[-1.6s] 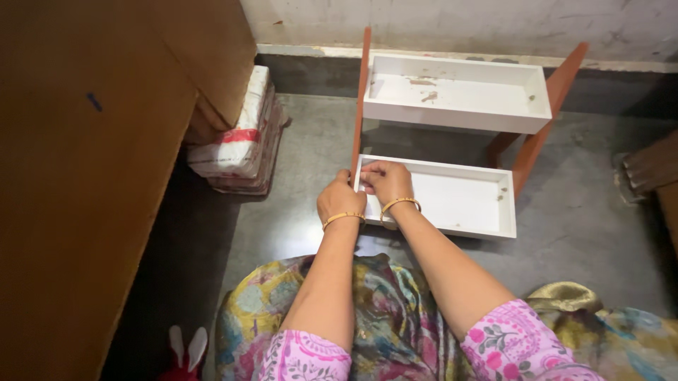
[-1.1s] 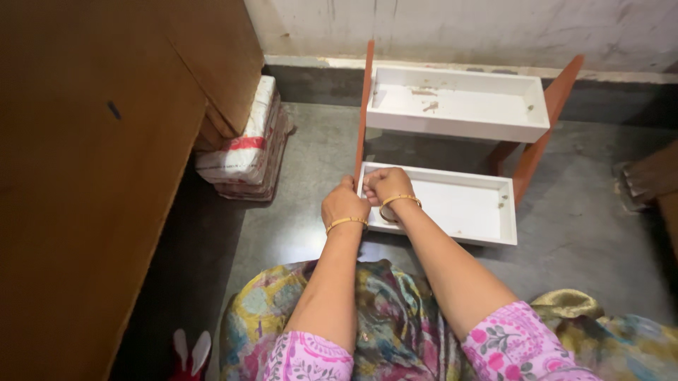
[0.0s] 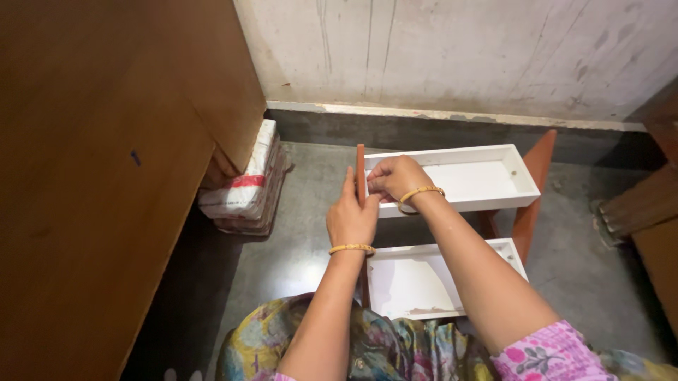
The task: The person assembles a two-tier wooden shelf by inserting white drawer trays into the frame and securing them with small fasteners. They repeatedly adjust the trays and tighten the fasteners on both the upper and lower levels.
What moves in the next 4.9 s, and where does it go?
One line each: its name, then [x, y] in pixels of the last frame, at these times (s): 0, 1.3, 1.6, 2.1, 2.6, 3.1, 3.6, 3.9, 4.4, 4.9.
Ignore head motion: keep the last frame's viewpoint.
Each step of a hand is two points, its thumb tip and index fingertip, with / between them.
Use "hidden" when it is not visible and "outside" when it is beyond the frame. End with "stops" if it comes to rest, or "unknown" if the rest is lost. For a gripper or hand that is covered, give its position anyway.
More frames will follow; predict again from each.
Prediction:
two-tier wooden shelf with white trays: [447, 224] [447, 231] [450, 230] [448, 228] [445, 230] [444, 230] [446, 229] [444, 232] [448, 249] [433, 241]
left hand: [375, 195]/[347, 170] [373, 212]/[353, 204] [375, 215]/[357, 200] [376, 216]/[357, 214] [369, 212]/[360, 215] [373, 211]/[359, 217] [376, 211]/[363, 216] [374, 213]/[357, 196] [382, 200]/[364, 178] [520, 214]/[510, 217]
right hand: [371, 185]/[372, 184] [375, 211]/[376, 211] [380, 207]/[377, 211] [376, 207]/[375, 211] [374, 210]/[373, 213] [375, 214]/[378, 214] [384, 211]/[375, 212] [407, 188]/[408, 185] [546, 206]/[544, 210] [543, 221]/[535, 227]

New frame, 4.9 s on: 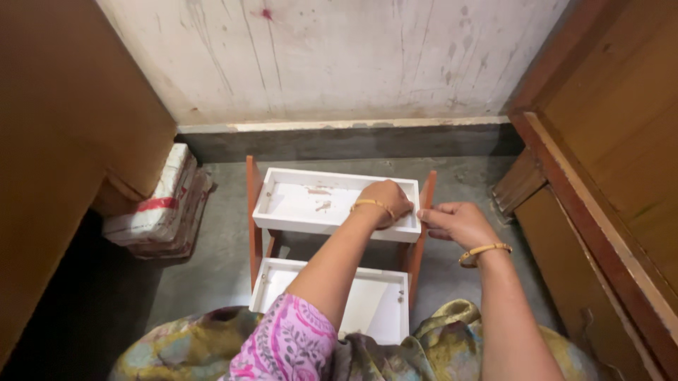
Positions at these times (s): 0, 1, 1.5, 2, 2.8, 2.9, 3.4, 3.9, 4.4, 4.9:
two-tier wooden shelf with white trays: [335, 243] [337, 248] [336, 244] [338, 236] [345, 232] [343, 231] [347, 207] [348, 208] [334, 225] [333, 225]
left hand: [409, 207]/[403, 211] [410, 236]/[395, 225] [413, 229]/[400, 222] [357, 220]/[372, 202] [278, 238]/[270, 234] [274, 230]/[271, 226] [267, 211]/[255, 194] [272, 221]/[256, 208] [250, 225]/[226, 192] [255, 227]/[225, 194]
right hand: [422, 212]/[423, 218] [421, 224]/[428, 232] [419, 224]/[429, 212] [414, 224]/[425, 198] [399, 242]/[404, 241] [400, 227]/[400, 230] [416, 201]/[419, 192] [423, 207]/[426, 188] [428, 222]/[443, 209] [252, 202]/[254, 201]

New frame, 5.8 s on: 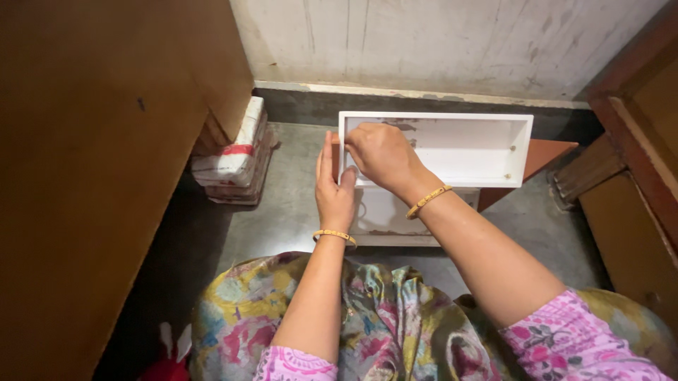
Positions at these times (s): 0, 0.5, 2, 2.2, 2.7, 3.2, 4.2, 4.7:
right hand: [348, 148]/[354, 147] [351, 151]/[357, 150] [355, 138]/[352, 149] [369, 146]/[355, 140] [369, 148]/[355, 139] [367, 150]/[353, 141] [357, 150]/[354, 144] [352, 142]/[354, 139]

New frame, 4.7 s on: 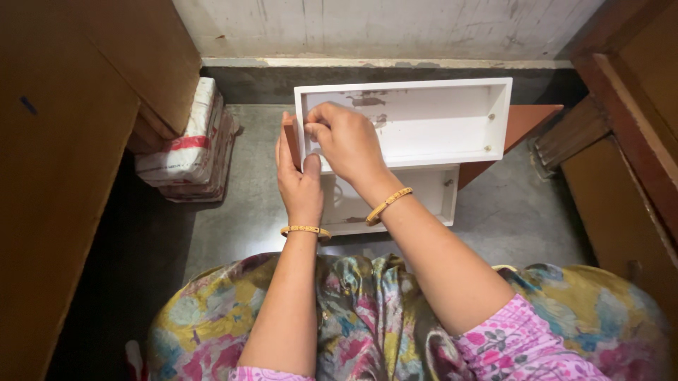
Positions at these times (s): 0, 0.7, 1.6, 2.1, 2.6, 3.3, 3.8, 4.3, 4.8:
left hand: [313, 158]/[286, 117] [311, 157]/[286, 119] [312, 162]/[277, 133] [299, 174]/[290, 151] [280, 167]/[293, 142] [283, 159]/[297, 145] [280, 153]/[304, 142] [279, 155]/[297, 146] [274, 150]/[274, 144]
right hand: [310, 126]/[312, 122] [309, 125]/[311, 125] [321, 141]/[319, 136] [313, 164]/[317, 163] [314, 163]/[317, 162] [312, 165]/[317, 167] [314, 163]/[316, 166] [316, 163]/[316, 166] [316, 143]/[318, 140]

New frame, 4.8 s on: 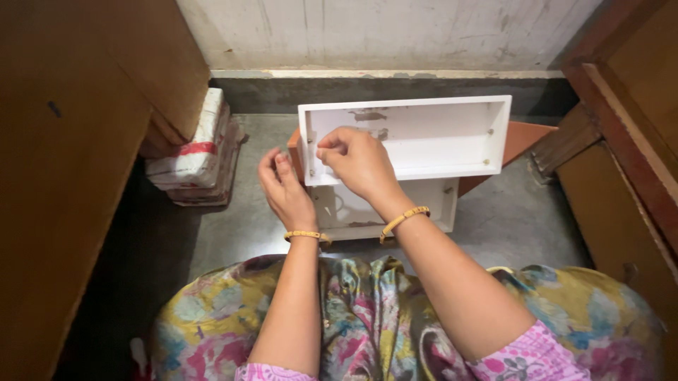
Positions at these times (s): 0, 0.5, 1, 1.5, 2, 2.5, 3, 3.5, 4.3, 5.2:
left hand: [281, 158]/[281, 153] [319, 160]/[295, 139] [316, 169]/[294, 138] [314, 170]/[293, 139] [317, 170]/[295, 140] [319, 169]/[299, 140] [317, 167]/[303, 146] [375, 155]/[355, 136] [475, 135]/[474, 136] [475, 126]/[466, 136]
right hand: [321, 153]/[322, 149] [315, 140]/[314, 144] [319, 148]/[316, 137] [314, 140]/[316, 141] [317, 142]/[315, 137] [325, 140]/[327, 127] [515, 131]/[542, 93] [501, 137]/[506, 133] [490, 140]/[494, 131] [487, 147]/[499, 131]

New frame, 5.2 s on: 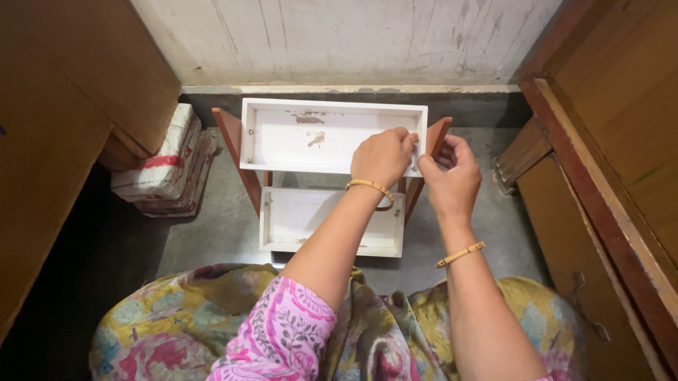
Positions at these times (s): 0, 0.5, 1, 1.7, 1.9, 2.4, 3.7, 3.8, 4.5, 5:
two-tier wooden shelf with white trays: [333, 171] [333, 173] [332, 173] [330, 172] [331, 173] [331, 172] [323, 189] stops
left hand: [413, 134]/[408, 144] [404, 145]/[405, 137] [406, 147]/[407, 142] [398, 145]/[411, 141] [406, 136]/[407, 139] [411, 143]/[409, 143] [398, 173]/[383, 168] [395, 174]/[380, 168] [387, 176]/[381, 175] [392, 178]/[376, 172]
right hand: [424, 155]/[436, 138] [425, 156]/[437, 139] [425, 156]/[436, 139] [423, 155]/[435, 139] [422, 156]/[435, 139] [422, 156]/[435, 140] [406, 161]/[415, 152] [404, 162]/[412, 153] [402, 172]/[413, 171] [404, 170]/[412, 170]

